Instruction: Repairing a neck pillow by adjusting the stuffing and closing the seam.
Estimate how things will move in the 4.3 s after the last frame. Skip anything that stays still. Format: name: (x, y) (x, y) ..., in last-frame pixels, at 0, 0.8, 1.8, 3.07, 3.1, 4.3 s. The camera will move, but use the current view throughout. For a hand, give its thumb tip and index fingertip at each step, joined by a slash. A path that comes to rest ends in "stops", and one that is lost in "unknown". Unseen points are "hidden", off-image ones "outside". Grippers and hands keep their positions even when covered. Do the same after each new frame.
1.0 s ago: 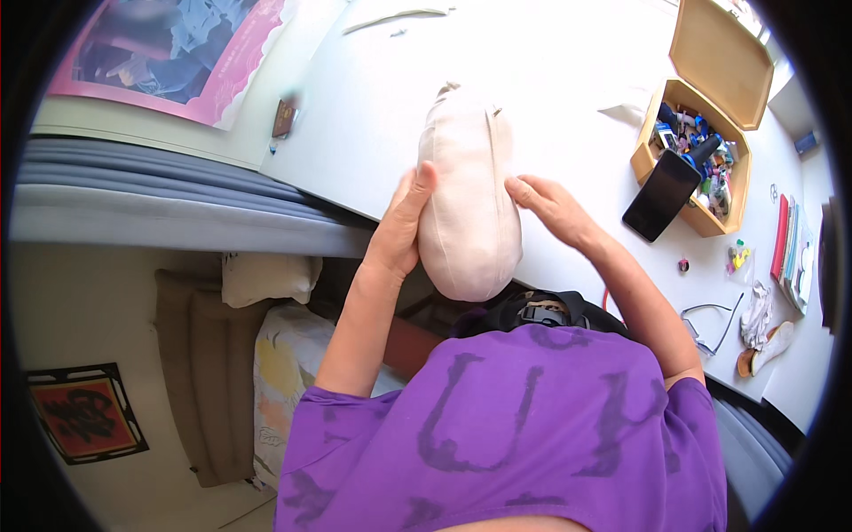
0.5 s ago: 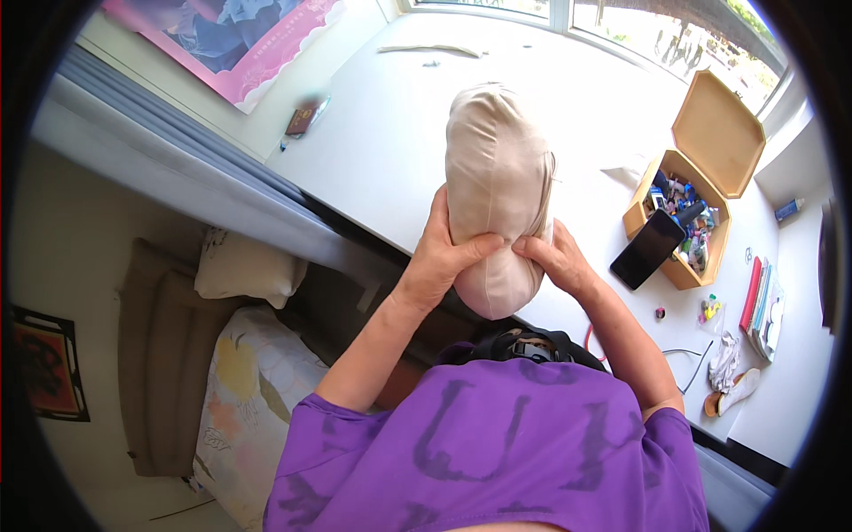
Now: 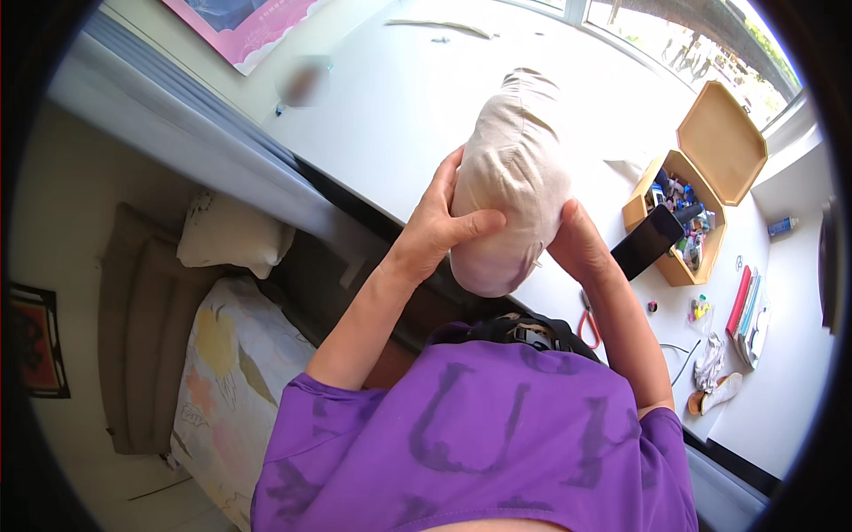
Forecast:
cream U-shaped neck pillow: (509, 186) (494, 201) (494, 222) (494, 213) (494, 213) (480, 203)
left hand: (508, 221)/(480, 147) (454, 206)/(445, 185) (464, 225)/(448, 186) (487, 218)/(452, 163) (487, 217)/(452, 162) (431, 231)/(408, 216)
right hand: (576, 201)/(520, 170) (463, 214)/(510, 172) (475, 166)/(479, 145) (540, 184)/(573, 171) (540, 183)/(573, 170) (479, 228)/(492, 191)

